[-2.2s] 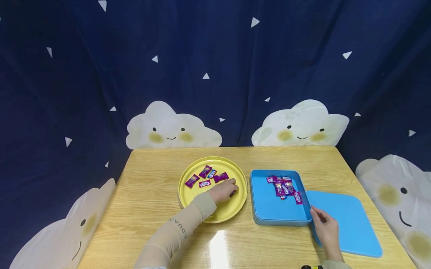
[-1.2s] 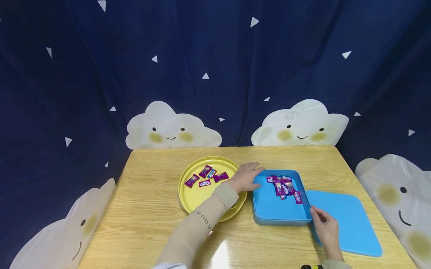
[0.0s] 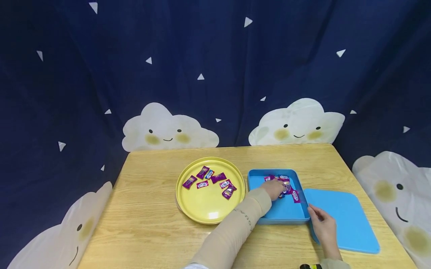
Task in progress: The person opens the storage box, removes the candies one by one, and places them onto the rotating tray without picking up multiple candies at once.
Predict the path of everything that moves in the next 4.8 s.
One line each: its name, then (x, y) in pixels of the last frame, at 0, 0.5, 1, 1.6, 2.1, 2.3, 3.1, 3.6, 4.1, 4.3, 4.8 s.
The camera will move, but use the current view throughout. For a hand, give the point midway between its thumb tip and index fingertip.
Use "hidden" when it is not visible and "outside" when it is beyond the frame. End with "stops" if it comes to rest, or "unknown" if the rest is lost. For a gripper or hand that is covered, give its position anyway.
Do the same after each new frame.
purple wrapped candy: hidden hidden hidden hidden hidden (270, 187) (237, 190) (217, 192) stops
left hand: (285, 192) (277, 192) (275, 194) (274, 192) (278, 187) (273, 185) (232, 184) (219, 190) (217, 191) stops

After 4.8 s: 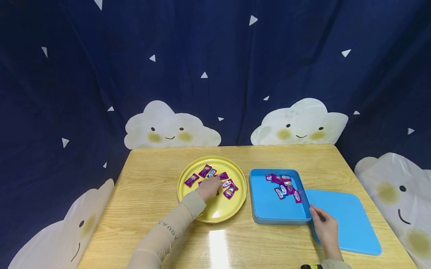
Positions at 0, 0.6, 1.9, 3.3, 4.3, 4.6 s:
light blue wrapped candy: (279, 193) (279, 193) hidden hidden hidden (254, 182)
left hand: (218, 191) (239, 170) (289, 193) (285, 198) (279, 180) (256, 180)

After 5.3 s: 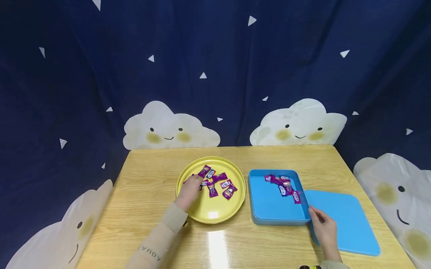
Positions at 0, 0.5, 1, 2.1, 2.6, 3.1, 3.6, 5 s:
light blue wrapped candy: (200, 188) (193, 194) (193, 194) hidden (187, 194) stops
left hand: (203, 186) (193, 191) (194, 191) (216, 164) (253, 164) (283, 176) (291, 191) (283, 196)

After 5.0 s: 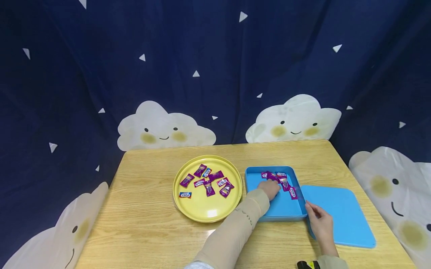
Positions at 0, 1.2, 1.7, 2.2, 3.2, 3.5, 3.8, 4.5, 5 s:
dark blue wrapped candy: hidden (274, 187) (241, 187) (206, 191) (198, 194) stops
left hand: (279, 193) (277, 188) (245, 187) (211, 192) (200, 195) (200, 195) (200, 195) (222, 175) (257, 167)

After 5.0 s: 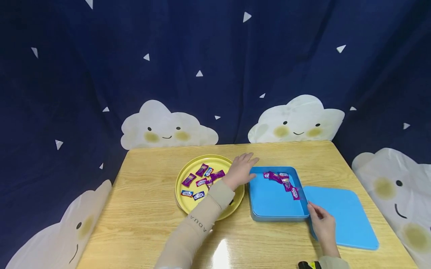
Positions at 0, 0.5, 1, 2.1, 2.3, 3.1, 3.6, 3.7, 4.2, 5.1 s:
magenta wrapped candy: (295, 193) (295, 193) (295, 193) (293, 199) (289, 204) (285, 197) (274, 180) (267, 179) (237, 182) (222, 198)
left hand: (259, 167) (285, 172) (296, 187) (293, 199) (293, 201) (287, 196) (276, 181) (271, 180) (239, 183) (221, 200)

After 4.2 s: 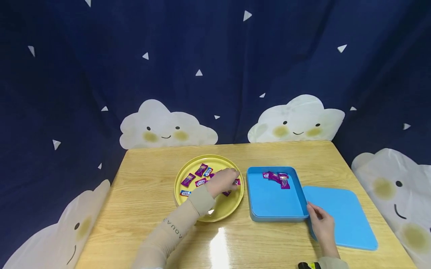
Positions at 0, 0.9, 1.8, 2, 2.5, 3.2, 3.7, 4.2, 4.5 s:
magenta wrapped candy: (236, 182) (222, 198) (220, 202) (220, 202) (215, 202) stops
left hand: (238, 183) (221, 200) (218, 202) (218, 201) (222, 196) (255, 163) (283, 169) (291, 183) (291, 187)

